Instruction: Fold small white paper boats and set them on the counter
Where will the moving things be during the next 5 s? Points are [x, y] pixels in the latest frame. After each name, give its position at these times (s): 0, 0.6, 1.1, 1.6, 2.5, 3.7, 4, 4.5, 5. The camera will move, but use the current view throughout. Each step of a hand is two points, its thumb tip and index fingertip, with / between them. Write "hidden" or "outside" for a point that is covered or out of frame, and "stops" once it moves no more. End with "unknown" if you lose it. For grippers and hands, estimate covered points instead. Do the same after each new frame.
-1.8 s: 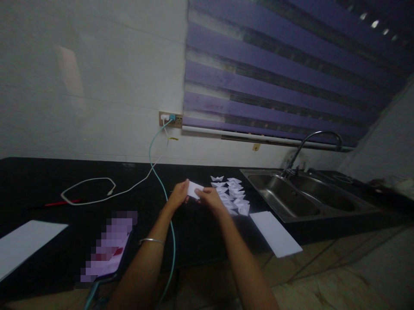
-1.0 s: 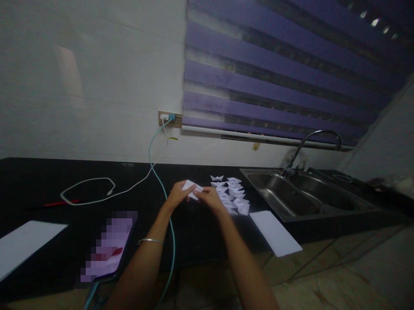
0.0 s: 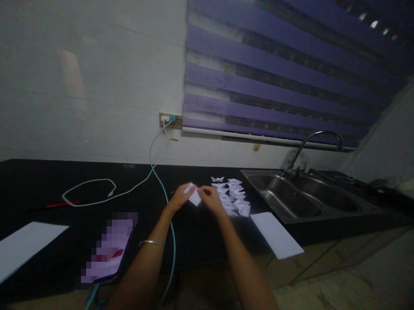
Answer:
left hand: [196, 187]/[195, 192] [195, 186]/[194, 192] [195, 186]/[193, 192] [194, 184]/[194, 192] [194, 184]/[193, 189] [199, 188]/[198, 193] [199, 189]/[198, 194] [199, 189]/[199, 194] [202, 195]/[197, 207]
right hand: [198, 190]/[197, 196] [198, 191]/[196, 195] [198, 191]/[196, 195] [199, 189]/[197, 194] [202, 185]/[200, 192] [200, 188]/[198, 189] [200, 188]/[199, 189] [202, 187]/[200, 192] [205, 184]/[202, 186]

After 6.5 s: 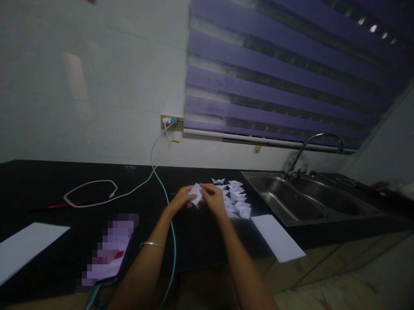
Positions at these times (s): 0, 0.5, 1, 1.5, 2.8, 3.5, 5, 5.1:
folded white paper: [196, 194] [195, 192] [197, 191] [197, 194] [197, 196] [195, 191] [194, 184] [192, 183]
left hand: [199, 195]/[202, 191] [199, 194]/[202, 191] [199, 192]/[203, 190] [199, 190]/[202, 191] [198, 191]/[200, 189] [195, 189]/[197, 185] [198, 187]/[195, 199] [198, 188]/[196, 198]

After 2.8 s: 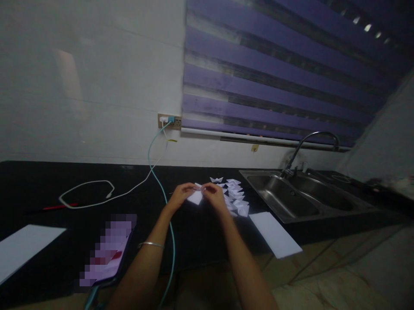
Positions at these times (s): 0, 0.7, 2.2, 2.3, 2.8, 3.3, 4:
folded white paper: [195, 195] [193, 190] [192, 183] [191, 182] [190, 182] [193, 181] [196, 181]
left hand: [196, 190]/[198, 188] [194, 188]/[195, 184] [196, 186]/[194, 198] [197, 187]/[194, 197] [195, 189]/[193, 199] [199, 190]/[196, 197] [198, 189]/[198, 196]

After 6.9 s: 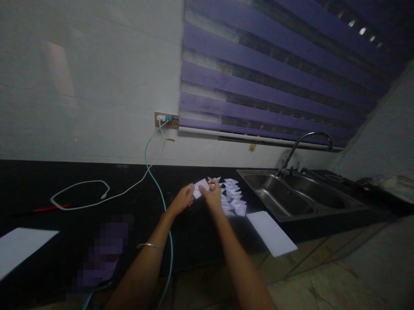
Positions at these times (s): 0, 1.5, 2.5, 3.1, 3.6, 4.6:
right hand: [201, 186]/[208, 184] [201, 186]/[204, 196] [201, 186]/[200, 187] stops

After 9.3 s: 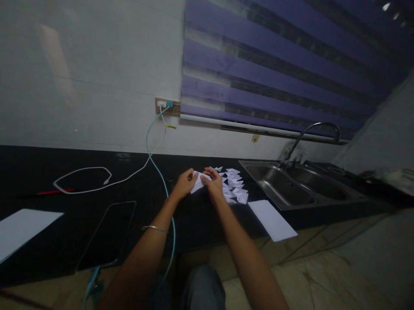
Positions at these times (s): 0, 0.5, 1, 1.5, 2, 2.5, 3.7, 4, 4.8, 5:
folded white paper: [199, 182] [197, 177] [202, 174] [201, 172] [197, 174] [196, 174] [196, 172] [196, 171] stops
left hand: [198, 174]/[196, 178] [194, 169]/[192, 175] [200, 175]/[199, 182] [199, 175]/[198, 183] [195, 175]/[194, 176] [193, 174]/[192, 176] [191, 167]/[191, 173] [191, 167]/[193, 172] [195, 170]/[194, 169] [192, 169]/[192, 168]
right hand: [201, 176]/[205, 169] [199, 177]/[202, 171] [204, 174]/[209, 169] [204, 175]/[203, 176] [203, 173]/[200, 174] [202, 174]/[201, 177] [197, 180]/[194, 177] [196, 177]/[193, 176] [206, 175]/[205, 168] [203, 176]/[202, 170]

